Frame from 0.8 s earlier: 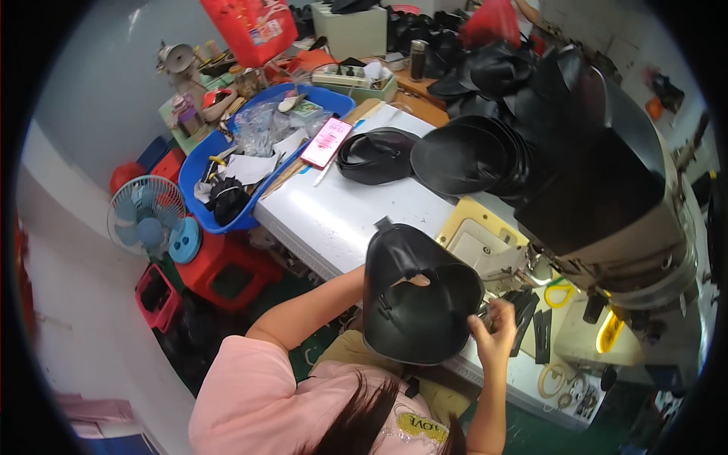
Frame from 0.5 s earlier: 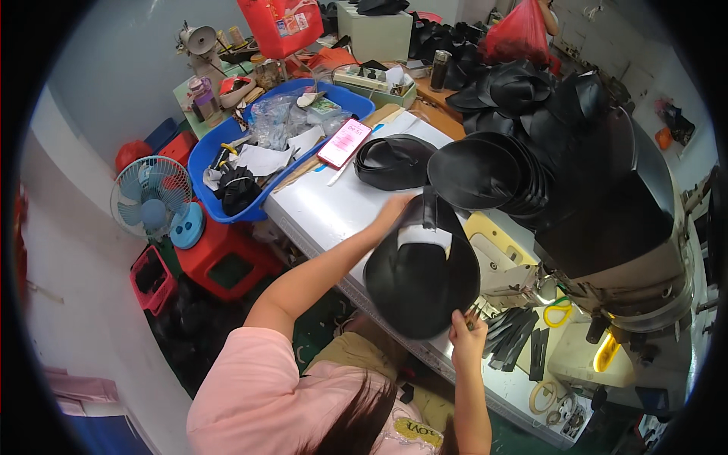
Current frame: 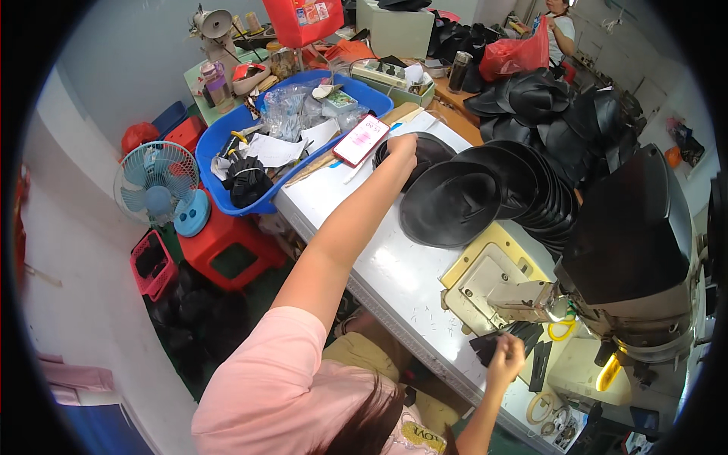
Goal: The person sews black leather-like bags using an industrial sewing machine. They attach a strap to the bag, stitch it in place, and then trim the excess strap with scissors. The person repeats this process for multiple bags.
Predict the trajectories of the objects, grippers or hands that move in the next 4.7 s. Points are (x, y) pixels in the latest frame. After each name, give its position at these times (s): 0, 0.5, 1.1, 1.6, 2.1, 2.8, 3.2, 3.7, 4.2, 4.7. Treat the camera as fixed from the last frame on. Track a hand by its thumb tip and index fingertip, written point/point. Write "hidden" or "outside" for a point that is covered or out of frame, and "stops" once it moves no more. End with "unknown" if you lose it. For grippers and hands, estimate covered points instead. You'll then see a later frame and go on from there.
black leather bag: (419, 155) (403, 139) (476, 309) (460, 309) (456, 302) (479, 316) (476, 316) (491, 324) (502, 323) (499, 326)
black strap: (539, 366) (539, 366) (543, 350) (541, 354) (523, 366) (475, 364) (470, 362) (482, 357) (491, 326) (527, 297)
small thread scissors: (505, 341) (520, 356) (536, 368) (536, 376) (536, 387) (481, 371) (494, 383) (533, 340) (547, 334) (552, 337)
left hand: (414, 137)/(410, 138) (384, 151)/(383, 144) (444, 297)/(457, 295) (457, 311)/(466, 315) (444, 298)/(432, 330) (470, 333)/(475, 330) (473, 331)/(473, 333) (492, 338)/(489, 335) (509, 319)/(508, 312) (537, 306)/(537, 295)
right hand: (501, 340)/(503, 335) (512, 354)/(523, 351) (528, 359)/(531, 365) (541, 357)/(538, 359) (524, 367)/(520, 368) (467, 358)/(463, 362) (489, 361)/(488, 364) (501, 349)/(508, 337) (516, 334)/(524, 315) (541, 323)/(537, 322)

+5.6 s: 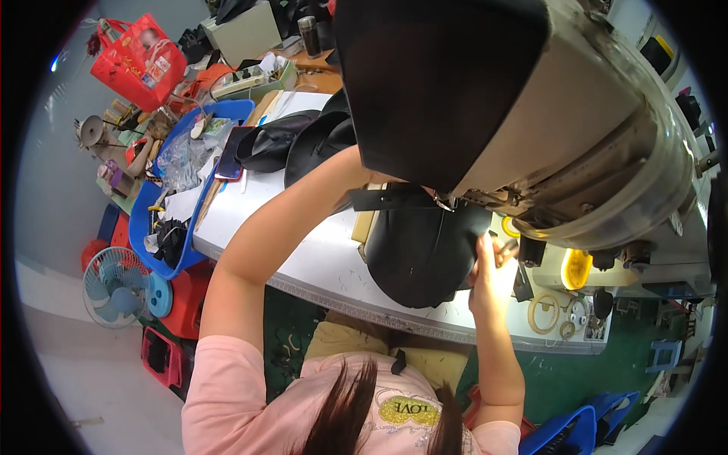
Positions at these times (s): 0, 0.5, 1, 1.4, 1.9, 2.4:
small thread scissors: (504, 248) (647, 290) (698, 307) hidden hidden hidden

